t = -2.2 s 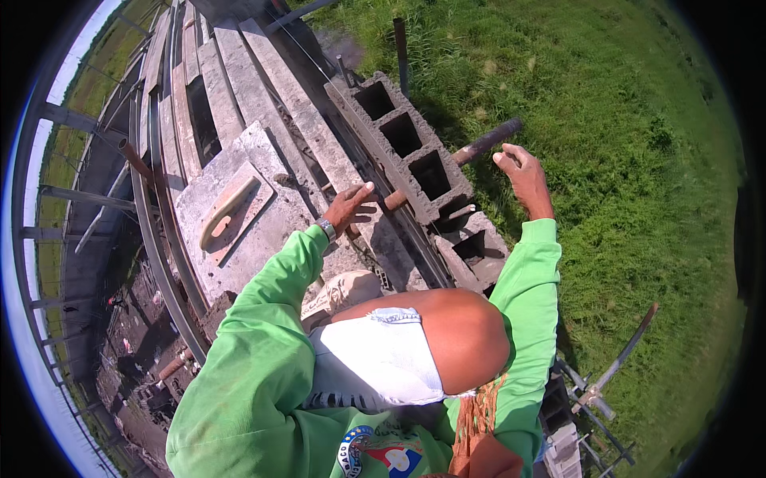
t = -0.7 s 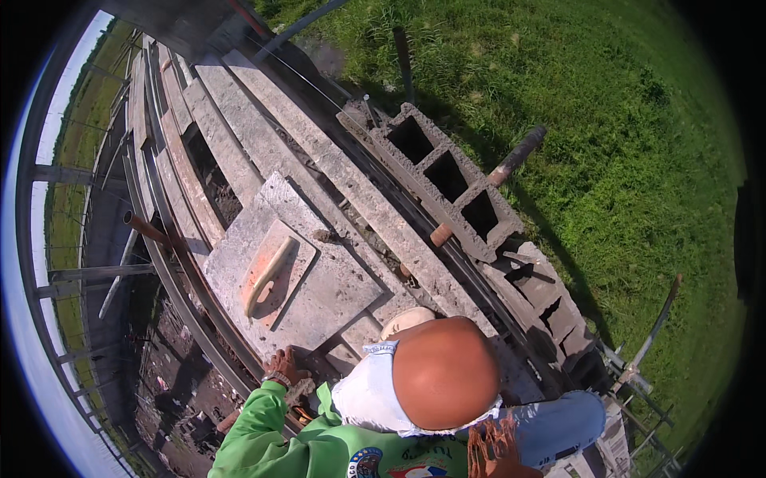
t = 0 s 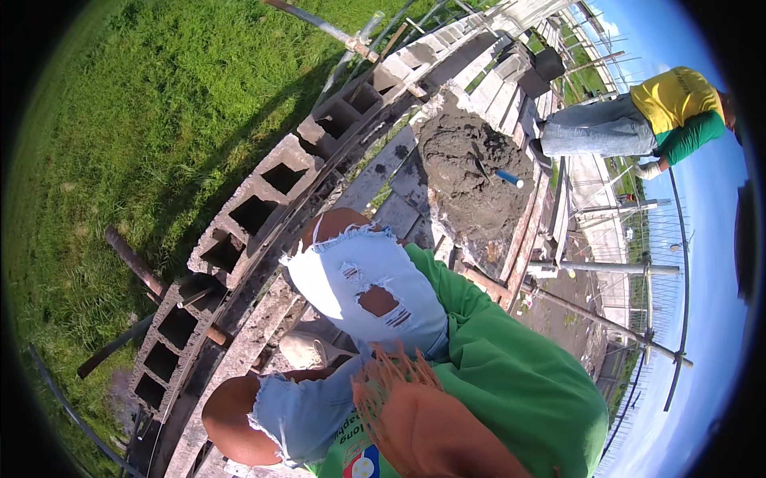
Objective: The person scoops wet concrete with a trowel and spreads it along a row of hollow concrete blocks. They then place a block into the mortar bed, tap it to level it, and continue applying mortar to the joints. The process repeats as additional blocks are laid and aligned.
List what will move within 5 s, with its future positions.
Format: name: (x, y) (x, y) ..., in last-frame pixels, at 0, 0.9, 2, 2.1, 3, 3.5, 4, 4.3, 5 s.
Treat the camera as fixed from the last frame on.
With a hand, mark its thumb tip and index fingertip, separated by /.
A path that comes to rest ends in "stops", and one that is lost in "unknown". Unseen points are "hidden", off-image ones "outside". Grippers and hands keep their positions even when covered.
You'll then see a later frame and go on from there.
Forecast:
blue-handled trowel: (493, 172) (493, 172) (493, 172) (493, 172) (486, 171) (578, 228) (634, 313) (618, 312) (629, 243)
left hand: (256, 401)/(234, 408) (276, 435)/(268, 452) (253, 423)/(238, 434) (250, 417)/(235, 426) (226, 373)/(221, 360) (207, 457)/(209, 427) (283, 317)/(276, 243) (592, 170)/(559, 156) outside
right hand: (331, 264)/(336, 258) (338, 280)/(343, 269) (381, 253)/(384, 243) (385, 256)/(387, 247) (502, 187)/(502, 190) (614, 261)/(595, 273) (668, 356)/(648, 366) (646, 345)/(634, 355) (660, 269)/(649, 278)

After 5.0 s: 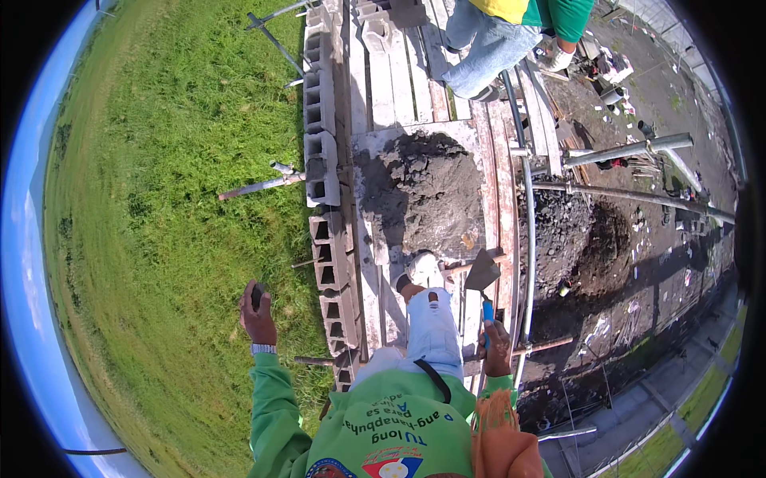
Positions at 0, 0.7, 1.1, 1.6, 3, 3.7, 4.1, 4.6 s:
blue-handled trowel: (483, 283) (511, 277) (494, 317) (522, 239) (468, 165) (469, 174) (471, 171) (469, 167)
left hand: (263, 296)/(251, 283) (320, 307)/(327, 313) (331, 252)/(333, 255) (366, 130)/(362, 143) outside (414, 8)/(403, 8) outside outside
right hand: (490, 322)/(484, 327) (512, 309)/(507, 314) (491, 336)/(489, 343) (519, 257)/(515, 264) (462, 161)/(468, 169) (464, 173)/(467, 181) (466, 170)/(468, 176) (466, 164)/(467, 172)

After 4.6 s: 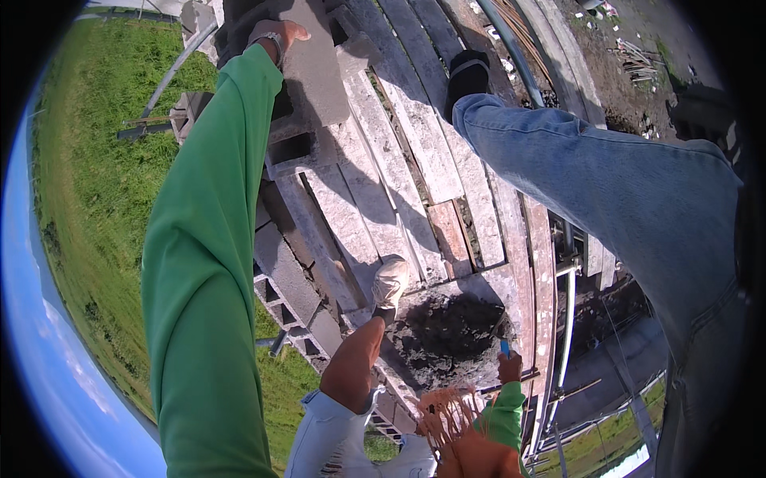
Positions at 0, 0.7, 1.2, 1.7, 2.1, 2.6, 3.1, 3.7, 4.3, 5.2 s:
blue-handled trowel: (503, 332) (506, 330) (509, 345) (495, 423) (470, 437) (476, 458) (465, 460) (471, 463) (471, 450) (472, 449)
three-cell hollow concrete block: (299, 66) (376, 233) (395, 349) (522, 417) (531, 449) (515, 472) (512, 477) (504, 465) stops
left hand: (311, 30)/(294, 34) (359, 246)/(349, 217) (378, 333)/(378, 320) (444, 383)/(447, 365) (464, 404)/(471, 393) (472, 424)/(479, 414) (501, 427)/(502, 425) (504, 420)/(503, 417) (504, 417)/(503, 415) (501, 413)/(500, 411)
right hand: (500, 353)/(501, 359) (507, 350)/(509, 357) (506, 370)/(503, 375) (478, 444)/(470, 445) (450, 457)/(444, 452) (458, 470)/(463, 461) (454, 471)/(461, 464) (467, 474)/(471, 467) (464, 454)/(460, 450) (469, 455)/(462, 450)

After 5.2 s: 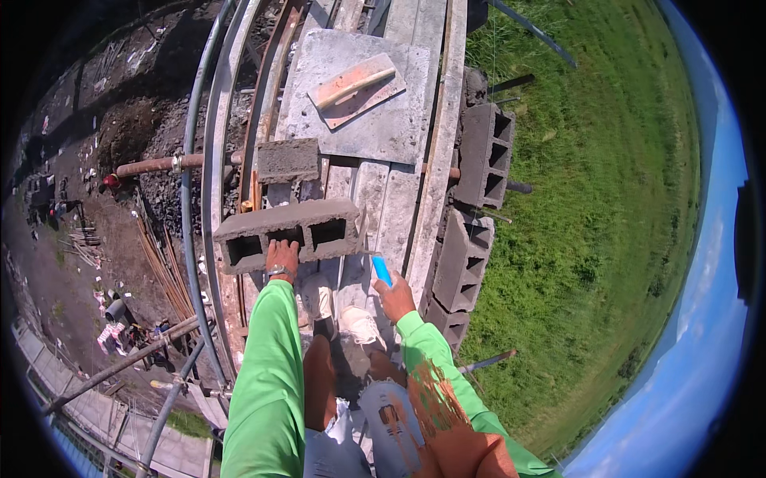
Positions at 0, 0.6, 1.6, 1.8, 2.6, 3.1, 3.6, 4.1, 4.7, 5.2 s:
blue-handled trowel: (370, 243) (376, 246) (375, 177) (373, 173) (298, 130) (313, 126) (274, 188) (269, 189) (261, 228) (274, 216)
three-cell hollow concrete block: (288, 235) (286, 237) (282, 233) (283, 232) (266, 219) (276, 218) (275, 207) stops
left hand: (291, 253)/(293, 248) (287, 259)/(289, 246) (285, 256)/(289, 248) (287, 260)/(290, 246) (288, 235)/(279, 215) (234, 239)/(216, 250) (229, 241)/(221, 246) stops
right hand: (374, 280)/(386, 273) (381, 285)/(379, 284) (361, 226)/(374, 226) (355, 205)/(361, 212) (309, 176)/(323, 155) (324, 173)/(334, 165) (316, 235)/(319, 215) (306, 245)/(309, 227) (302, 251)/(308, 235) (308, 248)/(315, 231)

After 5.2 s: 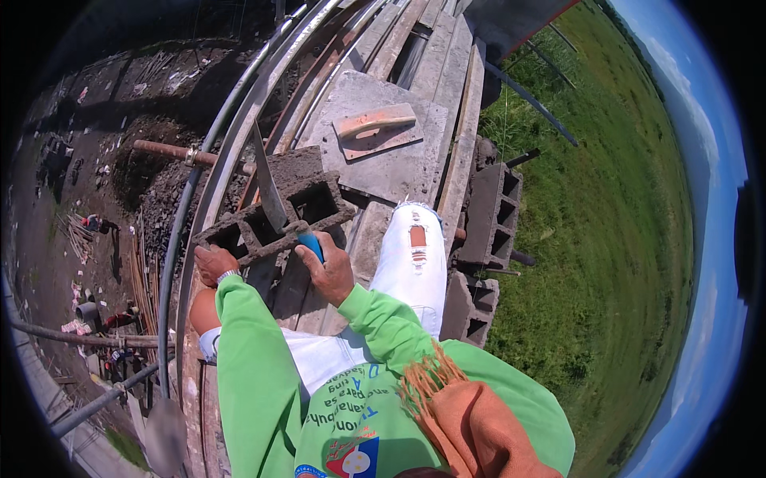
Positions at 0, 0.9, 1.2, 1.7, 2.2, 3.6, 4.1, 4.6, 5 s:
blue-handled trowel: (274, 200) (279, 153) (255, 198) (279, 176) (294, 174) (308, 207) (262, 146) (259, 198) (259, 216)
three-cell hollow concrete block: (273, 223) (275, 224) (278, 224) (276, 222) (275, 221) (277, 219) (279, 244) stops
left hand: (212, 244)/(203, 249) (216, 243)/(206, 247) (216, 244)/(206, 247) (217, 243)/(205, 245) (218, 243)/(207, 245) (218, 245)/(209, 248) (232, 282)/(222, 282) (235, 288)/(225, 286) (237, 288)/(222, 286)
right hand: (301, 246)/(313, 232) (301, 225)/(311, 216) (290, 241)/(304, 235) (298, 236)/(312, 230) (300, 240)/(310, 229) (320, 264)/(329, 255) (290, 209)/(305, 212) (286, 217)/(305, 211) (280, 210)/(301, 203)

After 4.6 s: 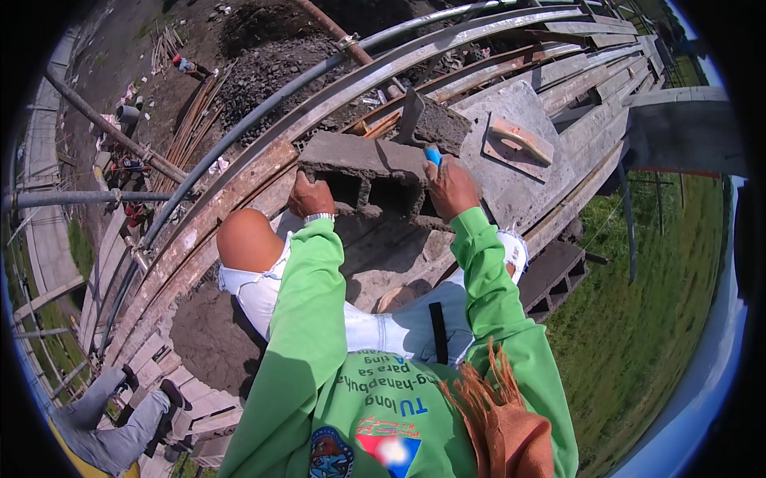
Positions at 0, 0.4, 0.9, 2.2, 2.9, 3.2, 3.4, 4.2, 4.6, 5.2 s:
blue-handled trowel: (413, 125) (399, 140) (400, 126) (419, 148) (402, 154) (444, 212) (419, 177) (399, 173) (406, 189) (486, 152)
three-cell hollow concrete block: (381, 179) (381, 176) (379, 181) (405, 138) (409, 139) (413, 135) (413, 139) (413, 136) (414, 137) (397, 144)
left hand: (313, 182)/(304, 173) (314, 184)/(300, 172) (314, 187)/(302, 176) (348, 84)/(338, 79) (350, 80)/(340, 73) (353, 80)/(344, 73) (354, 81)/(346, 72) (354, 81)/(345, 75) (353, 82)/(345, 73) (334, 109)/(322, 105)
right hand: (428, 161)/(443, 168) (425, 151)/(442, 159) (418, 145)/(436, 155) (401, 195)/(414, 192) (395, 193)/(406, 189) (395, 200)/(408, 195) (396, 204)/(407, 198) (387, 212)/(396, 206) (385, 212)/(395, 210) (425, 191)/(439, 194)

